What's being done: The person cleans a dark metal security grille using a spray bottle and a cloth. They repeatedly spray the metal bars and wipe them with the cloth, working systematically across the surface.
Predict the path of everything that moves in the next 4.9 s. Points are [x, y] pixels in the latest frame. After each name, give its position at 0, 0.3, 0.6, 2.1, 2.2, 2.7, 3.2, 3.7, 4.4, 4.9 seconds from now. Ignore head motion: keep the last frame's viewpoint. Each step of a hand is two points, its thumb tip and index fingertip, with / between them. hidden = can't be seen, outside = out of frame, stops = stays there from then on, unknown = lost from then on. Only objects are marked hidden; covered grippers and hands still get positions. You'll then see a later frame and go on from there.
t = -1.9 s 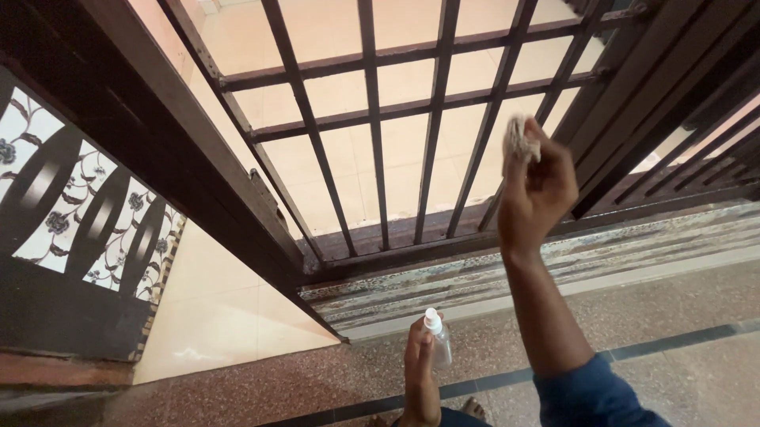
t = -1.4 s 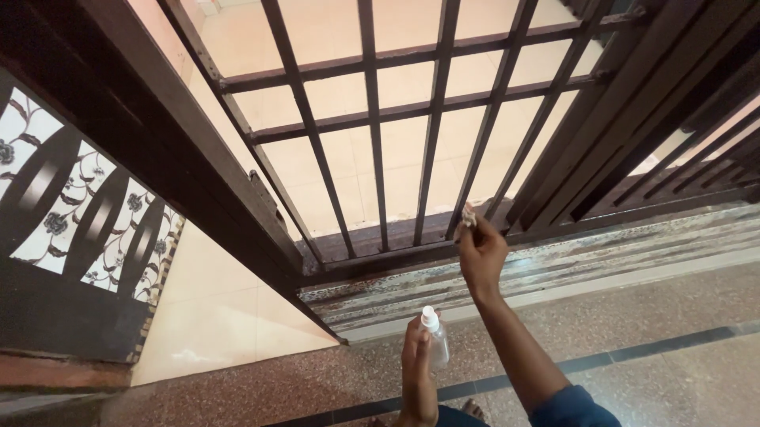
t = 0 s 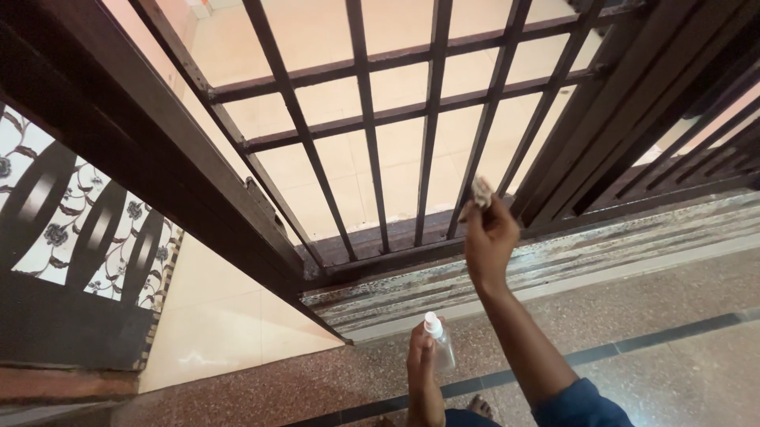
small crumpled cloth: [481, 193] [465, 218] [490, 130] [453, 217] [460, 204] [463, 193] [466, 196] [462, 190] [475, 140] [455, 217]
right hand: [471, 203]/[476, 186] [461, 221]/[459, 204] [497, 129]/[483, 116] [464, 212]/[452, 208] [469, 200]/[455, 196] [471, 189]/[454, 183] [470, 195]/[461, 194] [468, 192]/[455, 186] [471, 169]/[464, 126] [457, 224]/[446, 206]

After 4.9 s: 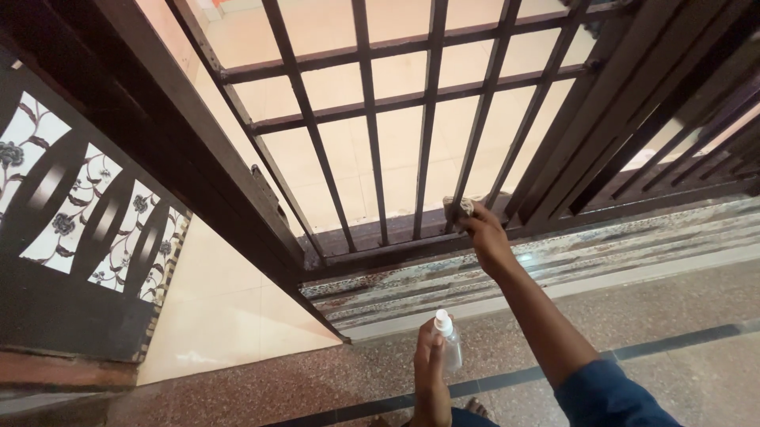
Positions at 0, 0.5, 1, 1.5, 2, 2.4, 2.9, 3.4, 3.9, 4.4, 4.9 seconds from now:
small crumpled cloth: [460, 210] [482, 133] [467, 172] [464, 186] [485, 128] [465, 195] [505, 104] [480, 185] [468, 201] [474, 116] [465, 170]
right hand: [462, 218]/[451, 200] [480, 160]/[477, 123] [467, 186]/[458, 168] [454, 209]/[453, 178] [482, 165]/[477, 119] [454, 215]/[453, 187] [491, 126]/[490, 99] [473, 197]/[473, 184] [469, 213]/[472, 191] [465, 136]/[460, 130] [470, 202]/[446, 178]

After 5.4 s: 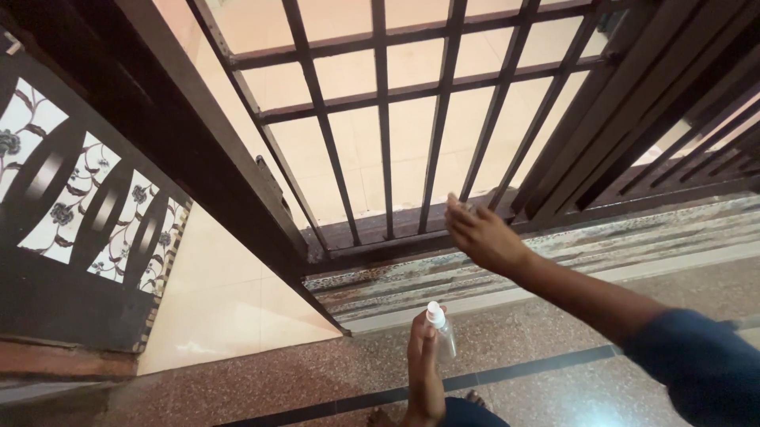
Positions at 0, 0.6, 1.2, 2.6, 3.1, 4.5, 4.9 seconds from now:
small crumpled cloth: [458, 210] [478, 147] [484, 130] [471, 178] [504, 111] [469, 175] [484, 120]
right hand: [464, 235]/[445, 216] [484, 178]/[459, 159] [491, 151]/[466, 142] [466, 186]/[471, 179] [490, 126]/[497, 123] [472, 181]/[468, 176] [484, 137]/[483, 125]

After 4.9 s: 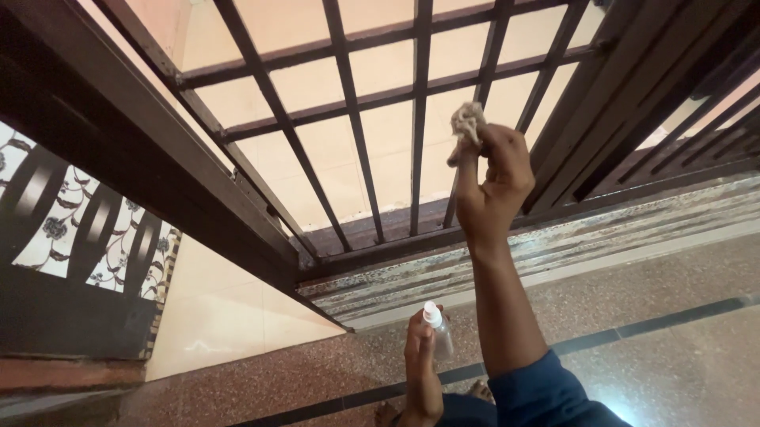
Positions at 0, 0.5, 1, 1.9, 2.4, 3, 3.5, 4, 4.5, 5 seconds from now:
small crumpled cloth: [467, 122] [466, 193] [489, 130] [484, 152] [459, 204] [473, 170] [466, 191] [464, 198] [478, 152] [456, 219]
right hand: [468, 139]/[466, 127] [470, 200]/[472, 192] [469, 147]/[495, 119] [476, 164]/[481, 142] [455, 213]/[453, 200] [463, 184]/[469, 163] [460, 203]/[458, 194] [458, 207]/[456, 195] [471, 164]/[472, 143] [453, 224]/[450, 213]

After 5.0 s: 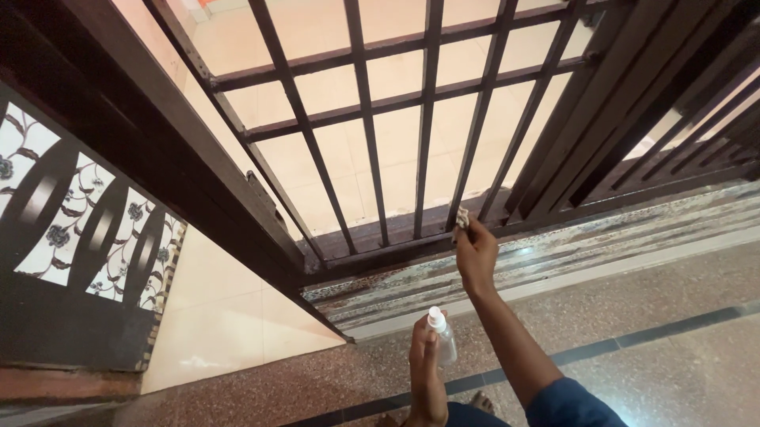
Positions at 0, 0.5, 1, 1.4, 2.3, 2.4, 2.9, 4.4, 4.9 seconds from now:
small crumpled cloth: [461, 219] [497, 130] [468, 202] [500, 133] [482, 166] [467, 213] [483, 121] [456, 176] [474, 139]
right hand: [458, 225]/[455, 214] [485, 146]/[489, 124] [463, 210]/[458, 199] [492, 147]/[497, 132] [478, 181]/[481, 163] [462, 220]/[464, 205] [482, 136]/[471, 126] [452, 205]/[436, 189] [469, 173]/[448, 158]

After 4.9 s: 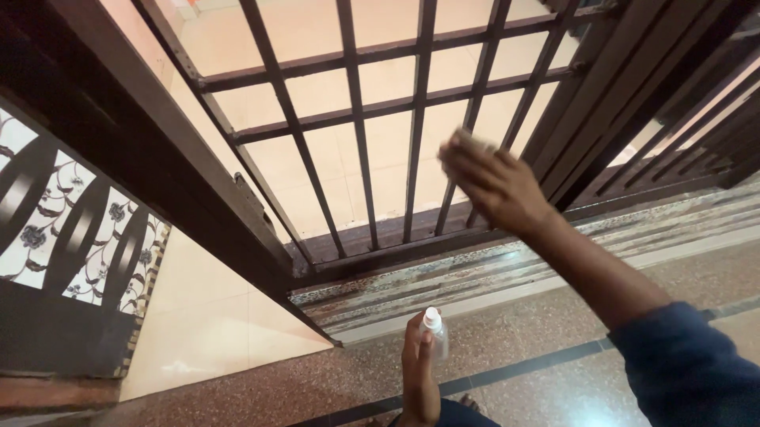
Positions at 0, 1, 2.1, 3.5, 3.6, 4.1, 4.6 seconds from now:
small crumpled cloth: [465, 147] [464, 154] [448, 180] [499, 137] [488, 145] [453, 227] [468, 186]
right hand: [460, 180]/[440, 166] [458, 196]/[442, 170] [451, 207]/[433, 189] [499, 153]/[501, 136] [477, 166]/[477, 154] [450, 234]/[452, 222] [460, 199]/[466, 179]

